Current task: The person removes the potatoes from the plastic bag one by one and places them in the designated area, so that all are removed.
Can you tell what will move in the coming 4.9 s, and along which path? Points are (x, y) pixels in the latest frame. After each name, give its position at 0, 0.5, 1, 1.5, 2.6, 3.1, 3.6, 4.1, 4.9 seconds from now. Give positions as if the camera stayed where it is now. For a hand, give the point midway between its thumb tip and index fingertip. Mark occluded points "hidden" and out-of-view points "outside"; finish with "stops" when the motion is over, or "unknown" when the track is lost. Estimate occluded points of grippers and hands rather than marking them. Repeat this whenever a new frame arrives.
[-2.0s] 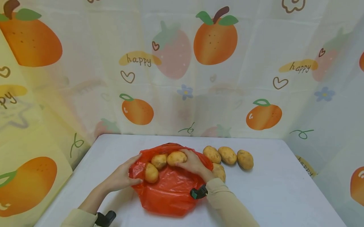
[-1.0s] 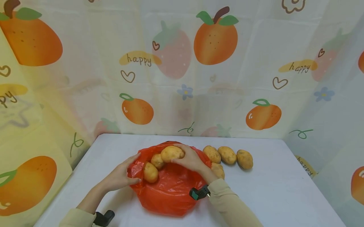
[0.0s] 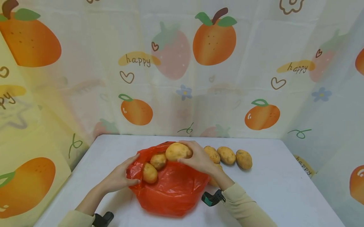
yellow potato: (179, 152) (189, 149) (202, 149) (216, 150) (235, 165) (235, 170) stops
right hand: (175, 150) (186, 147) (199, 147) (213, 149) (232, 164) (232, 168) stops

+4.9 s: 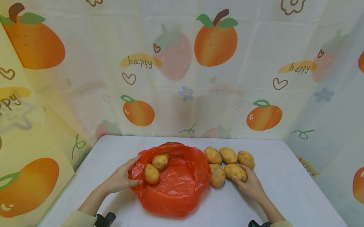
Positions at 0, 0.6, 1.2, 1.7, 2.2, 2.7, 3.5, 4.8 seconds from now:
right hand: (233, 170) (236, 170) (238, 169) (228, 163) (214, 156) (201, 148) (169, 150) (153, 157)

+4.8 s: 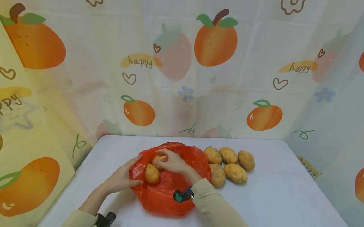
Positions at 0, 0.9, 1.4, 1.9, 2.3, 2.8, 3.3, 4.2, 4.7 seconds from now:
yellow potato: (152, 173) (152, 173) (152, 173) (152, 172) (152, 172) (154, 172) (157, 172) (160, 168) (164, 167)
right hand: (153, 156) (147, 166) (146, 169) (145, 169) (145, 168) (149, 168) (152, 168) (155, 165) (158, 165)

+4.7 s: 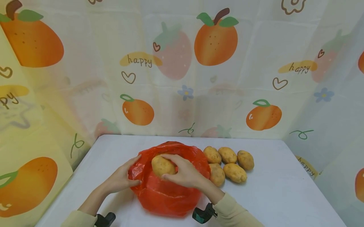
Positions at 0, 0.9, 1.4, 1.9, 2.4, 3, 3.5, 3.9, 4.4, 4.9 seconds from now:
yellow potato: (163, 167) (182, 169) (195, 176) (211, 179) (221, 189) (219, 196) (217, 197) stops
right hand: (158, 165) (178, 166) (191, 173) (207, 176) (216, 185) (212, 193) (210, 195) stops

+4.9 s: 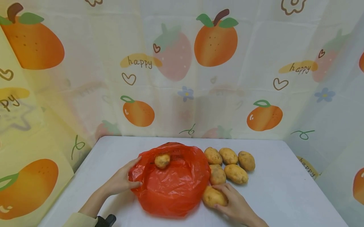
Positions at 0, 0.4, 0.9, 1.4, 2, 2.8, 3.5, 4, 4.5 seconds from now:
right hand: (210, 195) (209, 194) (211, 192) (212, 185) (200, 177) (178, 161) (165, 149) (164, 149) (166, 153)

